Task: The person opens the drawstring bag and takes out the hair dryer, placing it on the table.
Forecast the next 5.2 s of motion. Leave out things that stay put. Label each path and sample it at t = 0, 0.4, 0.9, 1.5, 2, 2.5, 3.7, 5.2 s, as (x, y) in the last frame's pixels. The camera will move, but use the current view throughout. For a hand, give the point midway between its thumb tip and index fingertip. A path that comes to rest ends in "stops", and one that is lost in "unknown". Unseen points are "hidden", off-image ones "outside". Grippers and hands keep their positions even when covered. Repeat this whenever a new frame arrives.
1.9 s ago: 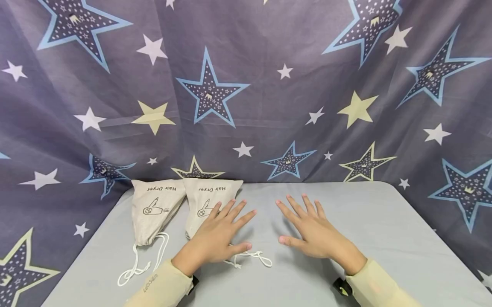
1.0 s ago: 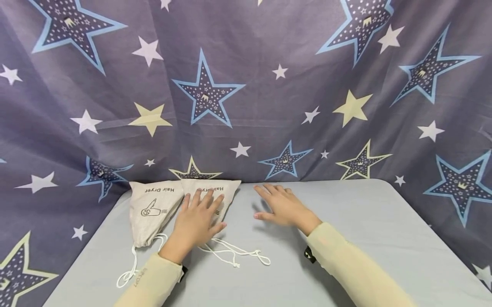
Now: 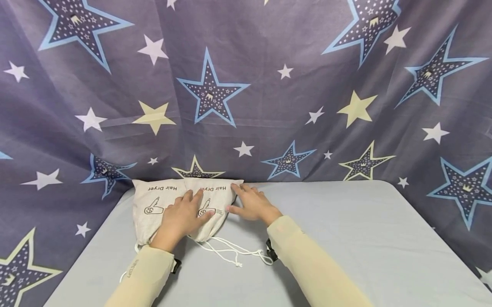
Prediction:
beige drawstring hair dryer bag: (211, 206) (210, 207) (210, 206) (209, 207) (209, 210) (217, 213) (243, 218) (278, 221)
left hand: (202, 199) (204, 203) (203, 207) (205, 212) (209, 216) (218, 219) (241, 227) (275, 229)
right hand: (223, 195) (213, 196) (212, 197) (210, 198) (213, 200) (220, 203) (243, 209) (277, 211)

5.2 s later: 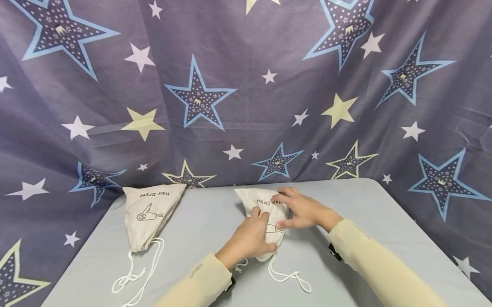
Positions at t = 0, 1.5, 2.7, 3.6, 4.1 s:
beige drawstring hair dryer bag: (266, 220) (260, 221) (262, 219) (268, 209) (264, 202)
left hand: (265, 229) (252, 240) (245, 244) (256, 211) (253, 189)
right hand: (267, 211) (265, 217) (265, 236) (274, 206) (270, 198)

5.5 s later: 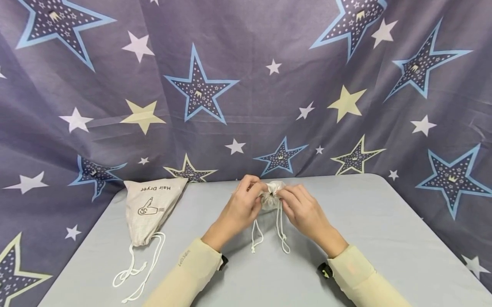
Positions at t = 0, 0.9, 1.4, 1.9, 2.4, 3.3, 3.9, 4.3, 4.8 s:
left hand: (256, 193) (249, 192) (244, 189) (255, 194) (255, 200) (247, 191) (254, 194) (247, 190) (245, 192)
right hand: (274, 194) (278, 193) (283, 191) (273, 197) (275, 197) (284, 191) (279, 194) (284, 189) (281, 193)

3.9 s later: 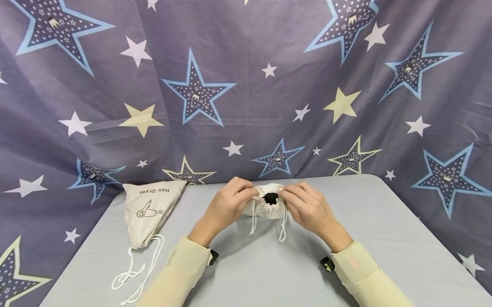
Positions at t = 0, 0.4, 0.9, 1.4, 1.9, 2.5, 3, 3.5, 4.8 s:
left hand: (251, 195) (244, 191) (243, 193) (247, 193) (239, 195) (241, 193) (244, 189) (242, 194) (238, 191)
right hand: (276, 194) (281, 189) (278, 193) (277, 193) (282, 194) (276, 199) (269, 200) (273, 206) (285, 192)

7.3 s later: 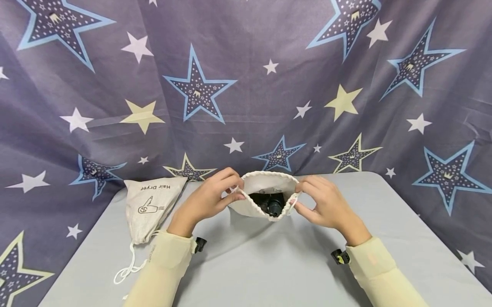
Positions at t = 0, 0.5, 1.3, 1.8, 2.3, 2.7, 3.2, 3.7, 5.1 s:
beige drawstring hair dryer bag: (260, 201) (265, 206) (273, 213) (273, 217) (273, 218) (273, 218) (273, 218) (273, 219) (266, 219)
dark green hair dryer with cord: (270, 204) (273, 209) (295, 228) (301, 243) (300, 243) (298, 240) (298, 240) (300, 239) (300, 234)
left hand: (237, 194) (243, 204) (266, 227) (275, 244) (274, 248) (274, 248) (274, 248) (273, 238) (222, 196)
right hand: (288, 196) (294, 202) (306, 214) (309, 227) (303, 235) (291, 248) (288, 247) (293, 243) (296, 238)

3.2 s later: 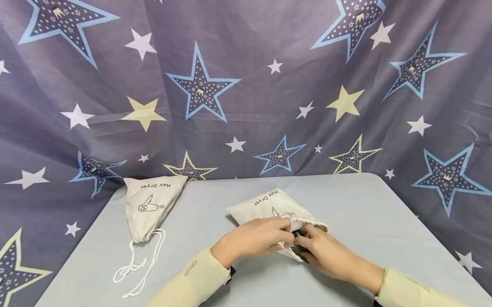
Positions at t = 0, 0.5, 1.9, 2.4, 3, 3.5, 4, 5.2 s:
beige drawstring hair dryer bag: (275, 217) (275, 218) (268, 219) (262, 221) (261, 221) (258, 220) (263, 222) (266, 223)
dark green hair dryer with cord: (299, 240) (302, 239) (301, 233) (304, 231) (307, 221) stops
left hand: (276, 247) (275, 237) (224, 195) (222, 204) (232, 212) (221, 207) (249, 219) (243, 227)
right hand: (290, 247) (295, 242) (298, 238) (299, 235) (302, 223) (305, 222) stops

